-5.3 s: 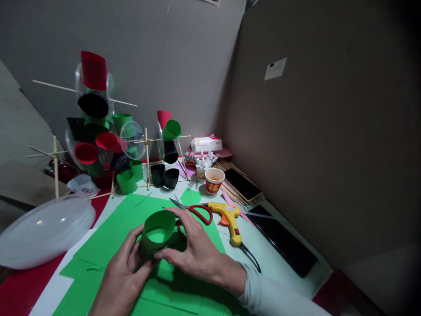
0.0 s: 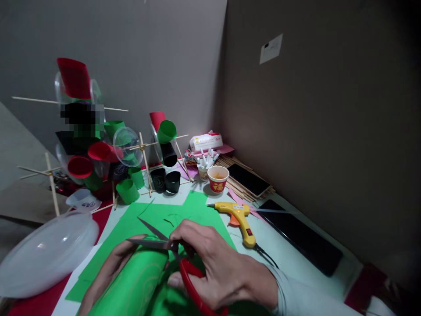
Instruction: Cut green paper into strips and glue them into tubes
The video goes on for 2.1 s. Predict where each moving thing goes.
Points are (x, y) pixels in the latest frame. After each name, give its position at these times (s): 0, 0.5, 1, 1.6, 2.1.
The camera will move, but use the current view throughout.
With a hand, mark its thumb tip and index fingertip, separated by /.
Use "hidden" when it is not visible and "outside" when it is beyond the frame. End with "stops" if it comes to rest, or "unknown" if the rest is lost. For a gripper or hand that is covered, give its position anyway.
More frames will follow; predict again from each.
red-handled scissors: (179, 253) (181, 249) (185, 246) (190, 218) (190, 218)
right hand: (170, 287)/(169, 256) (174, 268)/(170, 253) (188, 253)/(186, 256) (200, 234)/(189, 225) (194, 239)/(184, 232)

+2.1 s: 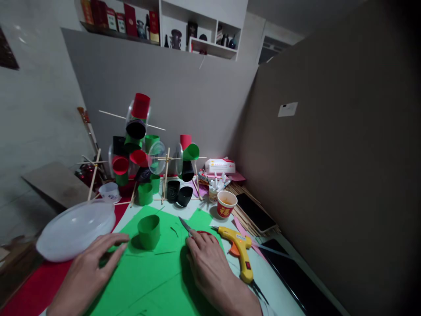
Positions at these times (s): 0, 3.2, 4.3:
clear round plastic lid: (76, 228) (97, 213) (182, 271)
left hand: (128, 245)/(130, 240) (63, 218)/(78, 217) (174, 265)/(171, 256)
right hand: (194, 255)/(187, 246) (172, 276)/(173, 270) (199, 248)/(202, 255)

